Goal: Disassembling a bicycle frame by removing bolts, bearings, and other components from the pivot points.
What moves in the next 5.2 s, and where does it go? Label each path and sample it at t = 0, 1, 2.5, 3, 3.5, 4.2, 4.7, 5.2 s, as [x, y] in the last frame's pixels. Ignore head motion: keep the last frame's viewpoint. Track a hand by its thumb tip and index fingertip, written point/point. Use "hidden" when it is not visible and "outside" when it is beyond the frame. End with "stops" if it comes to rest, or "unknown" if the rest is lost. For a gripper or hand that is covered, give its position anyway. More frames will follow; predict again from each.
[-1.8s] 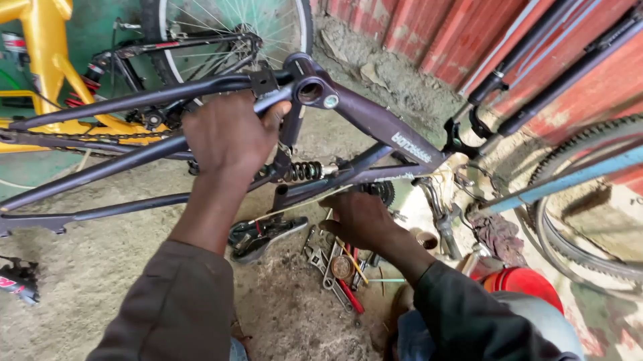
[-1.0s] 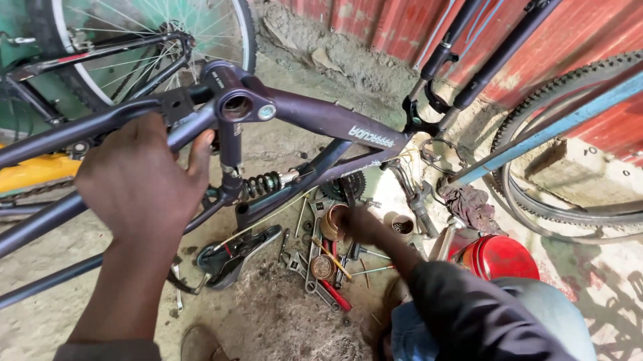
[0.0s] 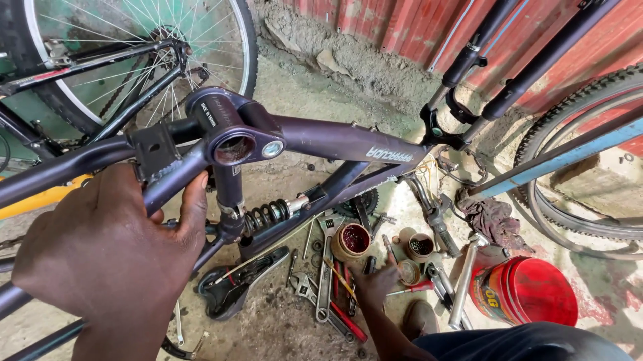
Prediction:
purple bicycle frame: [229, 185] [225, 199] [225, 176] [228, 178] [225, 183] [220, 185] [213, 216] [213, 216]
tan tub of red grease: [352, 242] [417, 209] stops
small dark bearing cup: hidden hidden hidden hidden hidden [321, 252] [317, 258] [305, 269]
left hand: [186, 159]/[137, 217] [182, 214]/[140, 263] [197, 159]/[133, 195] [191, 149]/[131, 206] [187, 162]/[141, 214] [188, 197]/[137, 190] [314, 327]/[311, 271] [305, 320]/[310, 272]
right hand: [347, 262]/[386, 261] [399, 211]/[437, 209] [293, 300]/[292, 281] [366, 276]/[366, 278] [318, 247]/[317, 239] [327, 270]/[323, 241] [326, 301]/[322, 259] [313, 313]/[323, 285]

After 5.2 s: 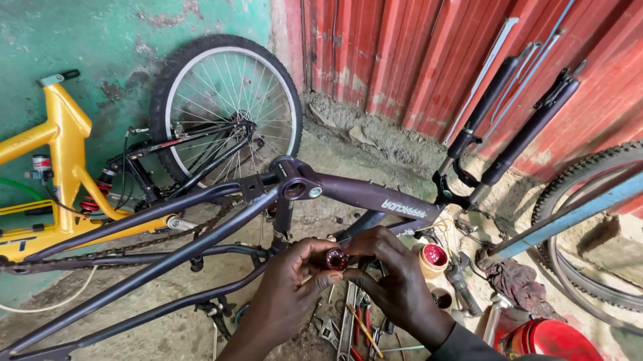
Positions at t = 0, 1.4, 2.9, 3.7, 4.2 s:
purple bicycle frame: [283, 213] [283, 213] [284, 214] [283, 213] [289, 200]
small dark bearing cup: [336, 260] [365, 244] [342, 304] stops
left hand: [336, 284]/[340, 255] [355, 267]/[359, 237] [264, 199]/[243, 176] [268, 204]/[251, 184] [271, 197]/[259, 186]
right hand: [341, 277]/[347, 257] [362, 253]/[371, 224] [376, 341]/[382, 345] outside outside

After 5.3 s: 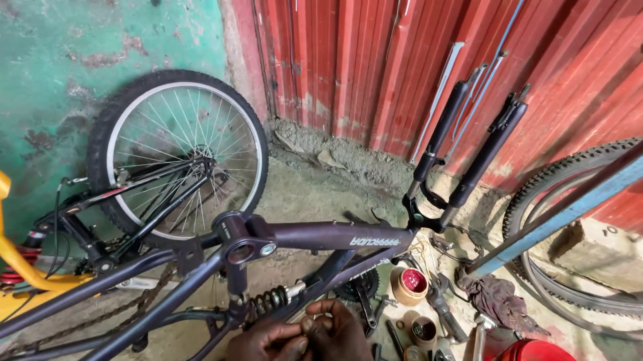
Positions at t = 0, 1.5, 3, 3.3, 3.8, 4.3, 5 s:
right hand: [309, 326]/[310, 315] [280, 335]/[282, 333] [284, 335]/[284, 328] [333, 303]/[330, 300] outside/[640, 308] [631, 334]/[628, 333] [598, 323]/[593, 325]

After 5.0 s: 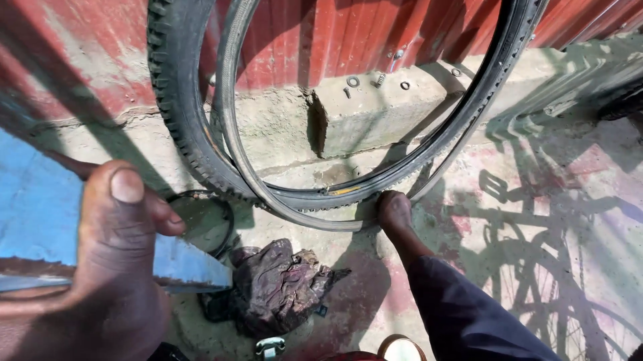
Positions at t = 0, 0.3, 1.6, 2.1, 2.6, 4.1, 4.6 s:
dirty maroon rag: [281, 287] [281, 287] [296, 266] [267, 250] [305, 302] stops
left hand: [118, 189]/[144, 178] [138, 199]/[156, 187] outside unknown
right hand: [382, 200]/[380, 204] [381, 195]/[378, 201] [286, 267]/[284, 266] outside outside unknown

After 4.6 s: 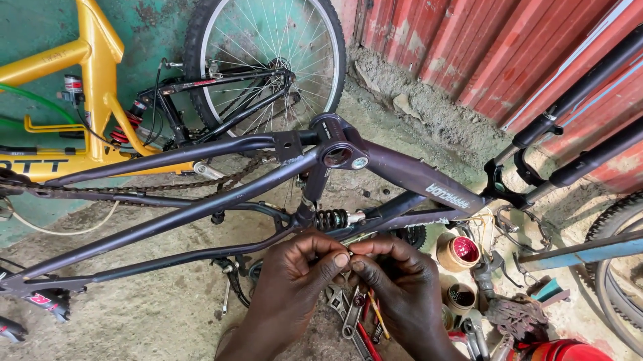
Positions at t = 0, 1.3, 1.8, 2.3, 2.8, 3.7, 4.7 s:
purple bicycle frame: [316, 183] [316, 183] [316, 183] [316, 183] [316, 183] [316, 183] [330, 171]
right hand: [354, 269]/[354, 253] [464, 268]/[473, 244] [473, 254]/[469, 240] [474, 244]/[479, 237] [418, 265]/[421, 240] [390, 270]/[397, 254] [443, 231]/[445, 220]

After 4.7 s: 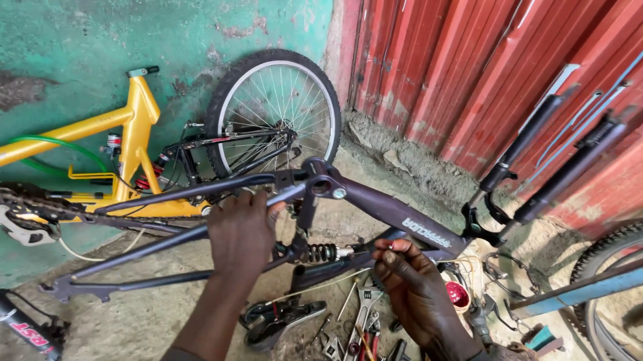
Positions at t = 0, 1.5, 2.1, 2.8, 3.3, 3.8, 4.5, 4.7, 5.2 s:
purple bicycle frame: [306, 213] [279, 182] [284, 181] [288, 169] [287, 178] stops
left hand: [277, 199]/[256, 203] [241, 165]/[230, 167] [240, 172]/[233, 168] [248, 168]/[244, 157] [256, 176]/[243, 159] [261, 182]/[243, 160] [266, 180]/[244, 162] stops
right hand: [391, 256]/[392, 247] [386, 302]/[369, 285] [358, 253]/[339, 232] [289, 182]/[296, 149] [293, 180]/[296, 149] [305, 176]/[304, 150] [296, 182]/[303, 151] [292, 185]/[300, 151] [287, 178]/[299, 154]

